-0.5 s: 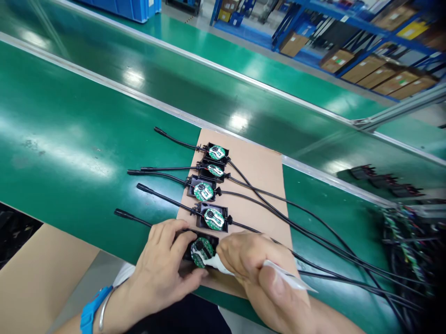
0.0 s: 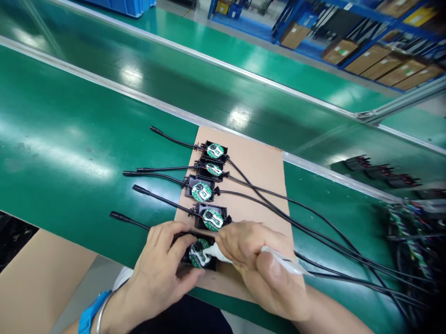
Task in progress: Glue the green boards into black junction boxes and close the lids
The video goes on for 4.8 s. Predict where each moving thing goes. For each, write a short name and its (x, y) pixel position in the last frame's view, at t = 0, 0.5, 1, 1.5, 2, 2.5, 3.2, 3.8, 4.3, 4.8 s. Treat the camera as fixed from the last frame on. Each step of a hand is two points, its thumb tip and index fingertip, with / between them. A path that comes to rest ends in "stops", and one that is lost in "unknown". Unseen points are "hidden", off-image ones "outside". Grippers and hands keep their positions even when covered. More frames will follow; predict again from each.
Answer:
white glue tube: (247, 258) (249, 271) (241, 203) (310, 175) stops
cabled black junction box with green board: (201, 253) (202, 256) (234, 294) (200, 252) (202, 253) (194, 242) (190, 242) (191, 245) (196, 243) (193, 241)
left hand: (194, 262)/(195, 240) (202, 279)/(205, 255) (294, 250)/(273, 212) (164, 239)/(178, 238) (173, 248)/(180, 248) (172, 237)/(180, 235) (165, 235)/(170, 238) (172, 239)/(178, 239) (185, 258)/(190, 259) (182, 262)/(206, 245)
right hand: (268, 259)/(256, 271) outside (294, 229)/(300, 203) (271, 229)/(268, 225) (236, 284)/(225, 290) (208, 260)/(193, 242) (198, 259)/(193, 254) (197, 267)/(189, 252) (219, 260)/(213, 269) (221, 253)/(214, 253)

